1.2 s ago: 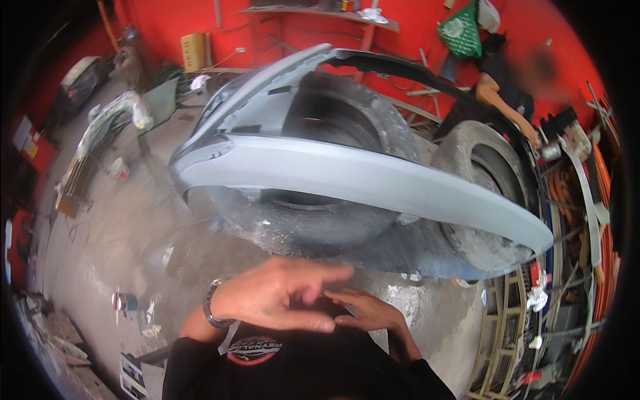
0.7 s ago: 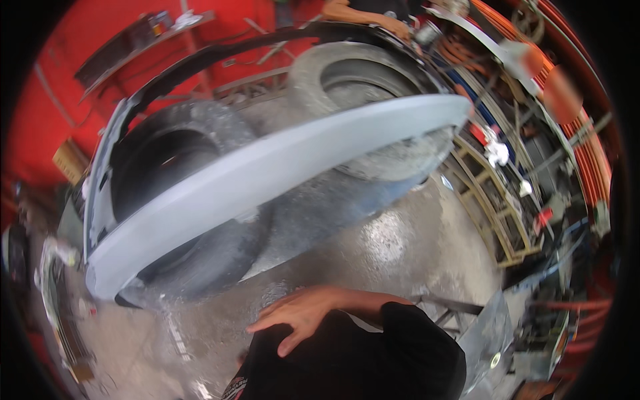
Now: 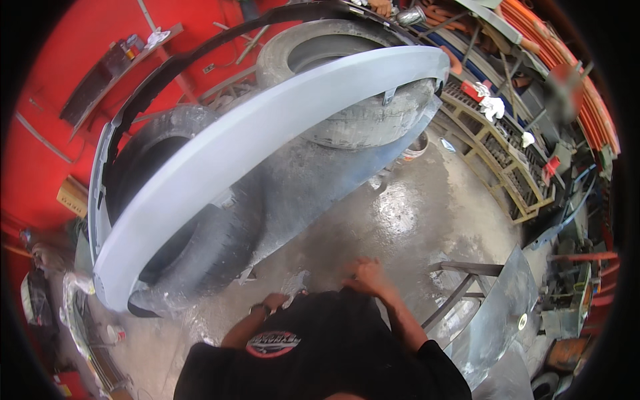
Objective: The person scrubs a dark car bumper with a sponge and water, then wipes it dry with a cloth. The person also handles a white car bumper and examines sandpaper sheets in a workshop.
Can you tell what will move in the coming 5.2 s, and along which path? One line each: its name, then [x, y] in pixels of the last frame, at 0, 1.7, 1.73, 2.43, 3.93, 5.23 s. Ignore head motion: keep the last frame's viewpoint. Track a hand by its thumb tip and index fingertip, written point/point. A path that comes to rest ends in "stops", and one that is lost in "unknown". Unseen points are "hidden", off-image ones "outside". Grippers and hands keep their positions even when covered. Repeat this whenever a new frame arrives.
thin metal spreader sheet with pink stains: hidden [526, 154] [526, 154] [529, 151] [559, 196] [560, 233]
left hand: [289, 303]/[288, 298] [501, 176]/[492, 173] [502, 176]/[493, 173] [517, 160]/[511, 153] [541, 209]/[539, 210] [544, 248]/[541, 249]
right hand: [345, 283]/[345, 266] [545, 205]/[547, 205] [547, 204]/[549, 204] [524, 267]/[519, 275] [548, 188]/[542, 178] [537, 196]/[533, 195]

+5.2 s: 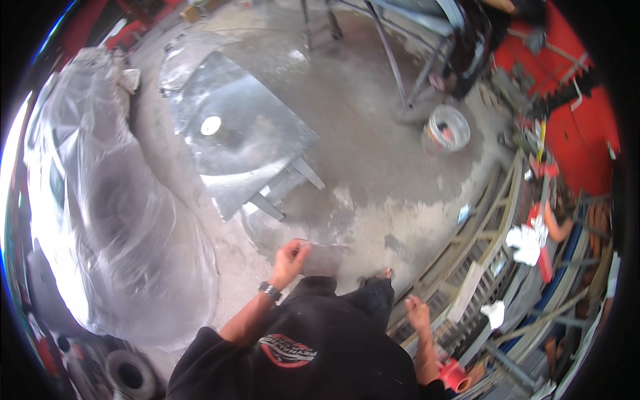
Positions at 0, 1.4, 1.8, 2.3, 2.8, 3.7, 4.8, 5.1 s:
thin metal spreader sheet with pink stains: [323, 259] [392, 263] [401, 263] [392, 265] [461, 290] [490, 291] [403, 115] [380, 78]
black-framed eyeglasses: hidden [477, 322] [418, 345] [446, 344] [493, 218] [467, 238] [484, 156] [404, 95]
left hand: [309, 248]/[309, 246] [353, 239]/[351, 241] [371, 239]/[370, 238] [365, 240]/[364, 241] [423, 229]/[424, 231] [442, 226]/[441, 229] [368, 122]/[370, 125] [345, 97]/[348, 99]
right hand: [407, 299]/[409, 297] [489, 295]/[476, 298] [454, 326]/[423, 335] [479, 316]/[451, 326] [504, 228]/[495, 227] [499, 228]/[488, 232] [499, 118]/[488, 129] [398, 69]/[395, 100]

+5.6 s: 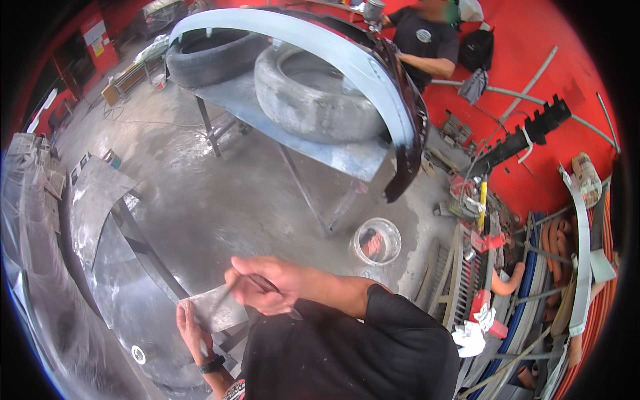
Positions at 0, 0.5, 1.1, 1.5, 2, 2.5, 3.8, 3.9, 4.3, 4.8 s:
thin metal spreader sheet with pink stains: [216, 309] [175, 231] [143, 151] [124, 130] [117, 112] [119, 90] [178, 40] [180, 38] [178, 43] [172, 44]
black-framed eyeglasses: [268, 293] [162, 176] [127, 107] [122, 92] [118, 81] [120, 62] [151, 24] [151, 21] [144, 30] [136, 33]
left hand: [189, 304]/[189, 300] [151, 224]/[155, 223] [129, 146]/[132, 149] [110, 130]/[112, 131] [108, 113]/[111, 114] [112, 89]/[113, 90] [182, 34]/[183, 35] [183, 32]/[184, 34] [180, 37]/[183, 38] [177, 38]/[178, 39]
right hand: [237, 253]/[245, 301] [184, 155]/[171, 179] [109, 108]/[118, 106] [106, 93]/[102, 106] [118, 77]/[123, 82] [120, 62]/[125, 60] [150, 25]/[155, 25] [149, 22]/[153, 22] [141, 30]/[148, 31] [133, 33]/[137, 34]

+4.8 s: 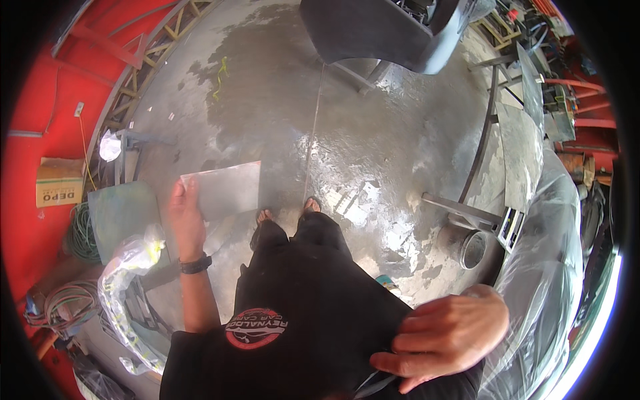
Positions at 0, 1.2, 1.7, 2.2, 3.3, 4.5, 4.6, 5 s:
thin metal spreader sheet with pink stains: [224, 191] [241, 218] [243, 229] [268, 233] [270, 227] [213, 193] [214, 196] [207, 191]
thin metal spreader sheet with pink stains: hidden hidden hidden hidden [282, 220] [287, 235] [287, 236] [301, 203]
black-framed eyeglasses: [375, 383] outside hidden hidden hidden hidden hidden hidden
left hand: [192, 180]/[197, 176] [229, 197]/[233, 194] [238, 212]/[242, 207] [238, 210]/[251, 184] [260, 234]/[264, 220] [195, 198]/[203, 178] [199, 200]/[205, 181] [188, 193]/[195, 176]
right hand: [395, 387]/[382, 361] outside/[210, 368] [231, 332]/[226, 285] [290, 223]/[288, 227] [278, 221]/[274, 200] [299, 230]/[297, 214] [301, 232]/[295, 214] [354, 211]/[322, 185]

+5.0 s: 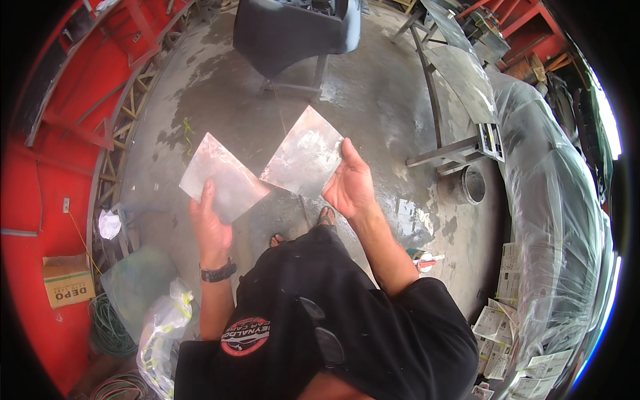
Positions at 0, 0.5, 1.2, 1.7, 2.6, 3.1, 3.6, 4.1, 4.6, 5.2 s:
thin metal spreader sheet with pink stains: [223, 179] [225, 178] [248, 159] [244, 147] [255, 209] [245, 196] [249, 177] [246, 149] [275, 182] [251, 182]
thin metal spreader sheet with pink stains: [304, 154] [311, 154] [260, 180] [279, 171] [283, 173] [296, 164] [277, 183] [280, 186] [303, 141] [303, 160]
left hand: [207, 183]/[209, 172] [212, 191]/[212, 179] [235, 188]/[247, 180] [276, 204]/[249, 164] [262, 206]/[258, 193] [236, 197]/[243, 192] [241, 188]/[243, 187] [241, 165]/[239, 172] [276, 191]/[274, 189] [251, 188]/[248, 174]
right hand: [347, 140]/[314, 133] [357, 141]/[324, 131] [290, 168]/[305, 145] [282, 182]/[273, 184] [292, 191]/[300, 160] [318, 148]/[300, 149] [278, 172]/[283, 175] [283, 170]/[290, 175] [308, 140]/[304, 157] [314, 145]/[306, 162]

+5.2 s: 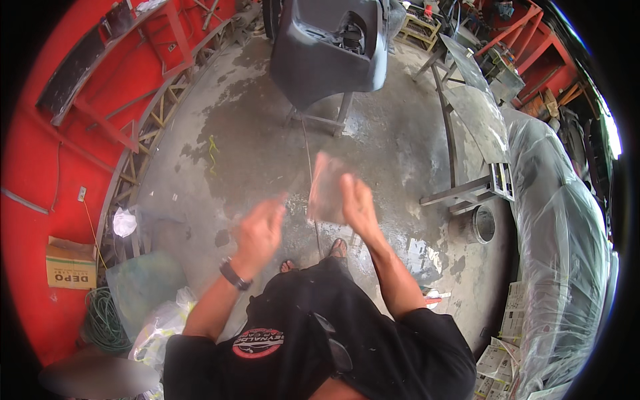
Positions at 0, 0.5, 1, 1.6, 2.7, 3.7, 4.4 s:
thin metal spreader sheet with pink stains: [283, 203] [263, 201] [275, 195] [284, 214] [300, 197] [251, 194] [309, 276]
thin metal spreader sheet with pink stains: [330, 189] [341, 200] [361, 201] [347, 205] [326, 156] [332, 198] [360, 190]
left hand: [280, 209]/[279, 196] [254, 213]/[260, 204] [255, 187]/[266, 183] [277, 199]/[275, 187] [301, 205]/[298, 182] [242, 189]/[247, 183] [307, 262]/[324, 260]
right hand: [341, 177]/[333, 191] [360, 179]/[342, 180] [375, 192]/[365, 187] [342, 208]/[341, 200] [329, 169]/[331, 151] [340, 186]/[336, 187] [369, 176]/[371, 182]

